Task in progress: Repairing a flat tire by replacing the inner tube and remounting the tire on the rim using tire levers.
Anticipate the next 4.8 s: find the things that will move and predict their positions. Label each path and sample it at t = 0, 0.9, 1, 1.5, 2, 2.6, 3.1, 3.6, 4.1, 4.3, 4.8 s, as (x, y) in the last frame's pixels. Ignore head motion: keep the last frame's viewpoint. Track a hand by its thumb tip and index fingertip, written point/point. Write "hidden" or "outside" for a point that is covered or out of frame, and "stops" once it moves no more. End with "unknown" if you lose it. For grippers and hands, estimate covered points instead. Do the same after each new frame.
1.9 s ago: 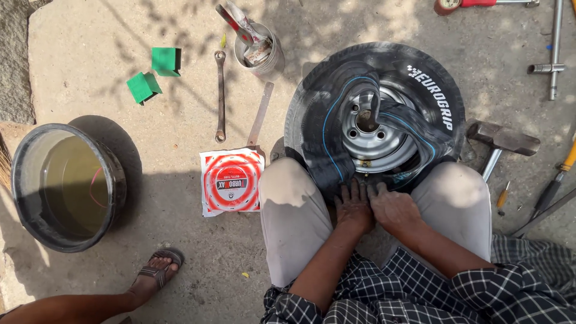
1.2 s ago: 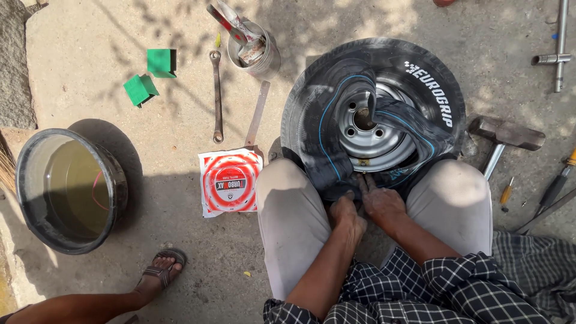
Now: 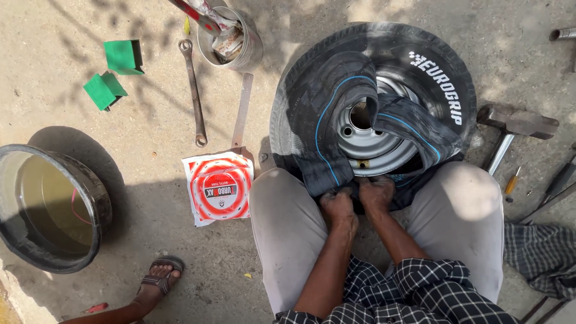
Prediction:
black inner tube with blue stripe: (328, 135) (329, 147) (327, 139) (329, 145) (329, 148) (330, 153) (326, 140) (328, 138) (324, 133) (325, 135) (328, 130)
left hand: (352, 193)/(346, 195) (350, 197)/(344, 191) (349, 197)/(343, 193) (348, 198)/(344, 194) (347, 202)/(339, 192) (341, 202)/(338, 197) (349, 195)/(342, 187) (348, 189)/(342, 181) (357, 189)/(352, 182) (353, 188)/(350, 182) (354, 183)/(348, 172)
right hand: (360, 179)/(363, 178) (361, 182)/(366, 184) (363, 185)/(368, 190) (365, 181)/(367, 185) (366, 184)/(364, 187) (365, 187)/(364, 191) (363, 183)/(363, 177) (365, 181)/(363, 180) (366, 184)/(363, 180) (361, 187)/(360, 186) (356, 166)/(368, 168)

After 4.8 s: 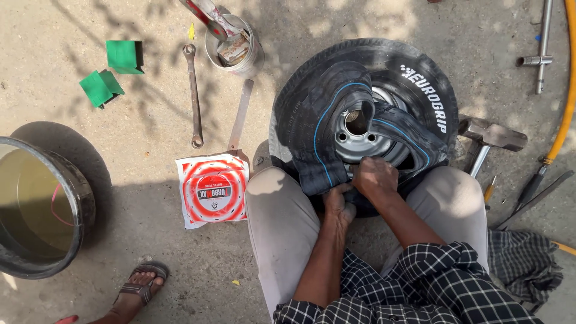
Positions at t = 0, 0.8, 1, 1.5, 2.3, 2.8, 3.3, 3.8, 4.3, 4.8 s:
black inner tube with blue stripe: (326, 135) (333, 145) (335, 142) (342, 138) (331, 141) (338, 131) (330, 131) (358, 124) (391, 101) (387, 75)
black tire on silver rim: (364, 127) (364, 138) (366, 137) (375, 134) (361, 139) (372, 131) (371, 122) stops
left hand: (350, 186)/(344, 176) (333, 172)/(345, 171) (338, 169)/(350, 165) (342, 164)/(355, 162) (336, 165)/(347, 164) (340, 164)/(352, 161) (346, 178)/(339, 180) (323, 140)/(299, 133) (287, 115)/(280, 100) (291, 75)/(284, 83)
right hand: (353, 169)/(364, 171) (373, 152)/(379, 155) (357, 167)/(374, 164) (362, 161)/(371, 164) (352, 167)/(366, 166) (359, 161)/(364, 162) (427, 125)/(451, 115) (422, 142)/(430, 129) (475, 128)/(486, 128) (463, 81)/(469, 77)

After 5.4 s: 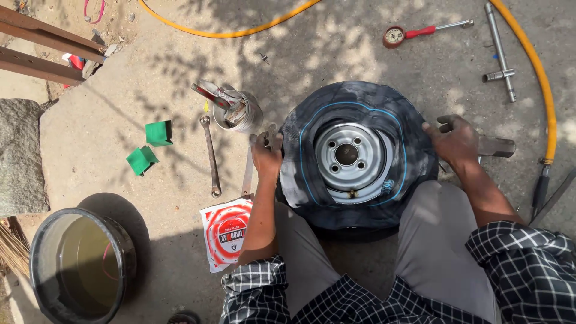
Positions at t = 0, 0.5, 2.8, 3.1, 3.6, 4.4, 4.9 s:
black inner tube with blue stripe: (360, 121) (376, 116) stops
dark flat tire lever: hidden hidden (522, 215) (506, 226) stops
shiny steel tire lever: hidden hidden (300, 227) (300, 227) (300, 227) (308, 264) (517, 238)
long steel tire lever: hidden hidden hidden hidden hidden (225, 260) (275, 264)
left hand: (278, 135)/(269, 137) (275, 268)/(279, 262) unknown
right hand: (426, 128)/(443, 122) (472, 264)/(472, 254) (499, 217)/(501, 209) (469, 171)/(476, 163) (306, 226)/(291, 197) (318, 249)/(314, 235) (505, 244)/(502, 243)

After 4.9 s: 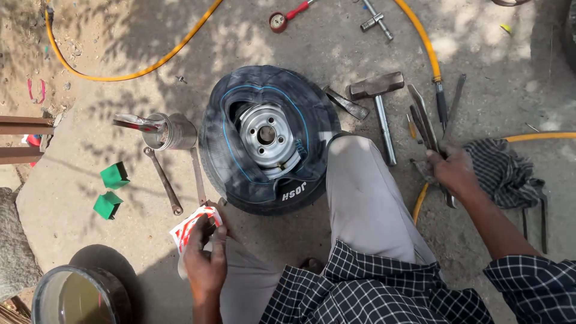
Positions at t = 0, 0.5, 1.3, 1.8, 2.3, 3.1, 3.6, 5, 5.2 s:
black inner tube with blue stripe: (270, 103) (270, 103) (271, 105) (284, 108) (286, 109) (271, 112) (263, 113) (296, 108) (295, 107)
black tire on silver rim: (268, 141) (268, 141) (268, 141) (268, 141) (268, 141) (268, 141) (268, 141) (280, 140) (279, 140)
shiny steel tire lever: (434, 144) (409, 162) (395, 156) stops
right hand: (424, 153)/(426, 154) (422, 188)/(429, 182) (314, 112)/(337, 87) (325, 115)/(350, 87) (341, 107)/(367, 99) (269, 183)/(258, 154) (268, 178)/(262, 167) (269, 180)/(275, 165) (268, 180)/(274, 162)

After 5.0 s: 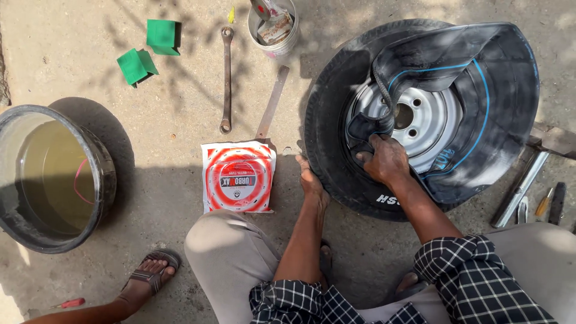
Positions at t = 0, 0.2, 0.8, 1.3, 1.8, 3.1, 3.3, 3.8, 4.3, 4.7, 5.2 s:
black inner tube with blue stripe: (464, 99) (460, 96) (466, 91) (454, 76) (457, 76) (449, 72) (440, 70) (452, 70) (454, 71) (458, 69) (453, 72)
black tire on silver rim: (405, 120) (405, 120) (406, 116) (399, 109) (399, 106) (396, 108) (390, 109) (397, 111) stops
left hand: (296, 157)/(321, 154) (295, 157)/(321, 155) (298, 157)/(319, 154) (309, 183)/(329, 175) (312, 185)/(332, 171) (312, 187)/(335, 170) (311, 188)/(335, 168) (314, 187)/(338, 163) (317, 186)/(341, 166) (316, 183)/(340, 161) (315, 182)/(339, 159)
right hand: (359, 154)/(371, 140) (358, 154)/(371, 136) (357, 152)/(370, 135) (362, 165)/(367, 136) (371, 162)/(371, 143) (371, 160)/(369, 153) (368, 161)/(369, 156) (375, 161)/(372, 159) (399, 158)/(380, 156) (398, 165)/(382, 159) (404, 165)/(390, 155)

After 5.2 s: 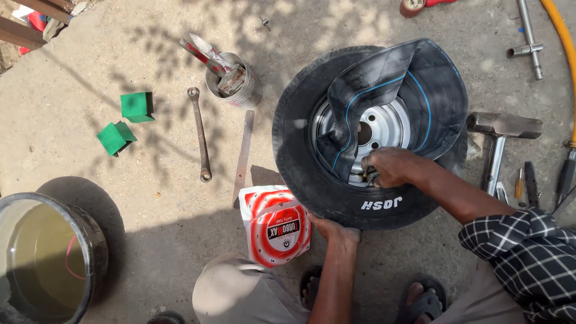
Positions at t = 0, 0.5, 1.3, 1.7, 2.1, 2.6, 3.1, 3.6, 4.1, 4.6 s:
black inner tube with blue stripe: (400, 95) (399, 93) (396, 87) (392, 84) (391, 88) (399, 95) (402, 92) (393, 91) (388, 84) (381, 88)
black tire on silver rim: (369, 137) (371, 134) (377, 137) (373, 130) (380, 134) stops
left hand: (306, 213)/(324, 187) (307, 206)/(329, 183) (322, 215)/(342, 193) (314, 208)/(334, 192) (271, 151)/(291, 158) (276, 143)/(296, 150) (281, 147)/(299, 147) (279, 151)/(295, 150) (281, 153)/(297, 154) (281, 156)/(299, 151)
right hand: (384, 181)/(370, 175) (371, 181)/(364, 177) (328, 157)/(332, 164) (341, 134)/(356, 136) (337, 139)/(361, 131) (334, 133)/(342, 127) (331, 135)/(337, 128) (325, 148)/(330, 142) (322, 139)/(327, 142) (319, 141)/(323, 136)

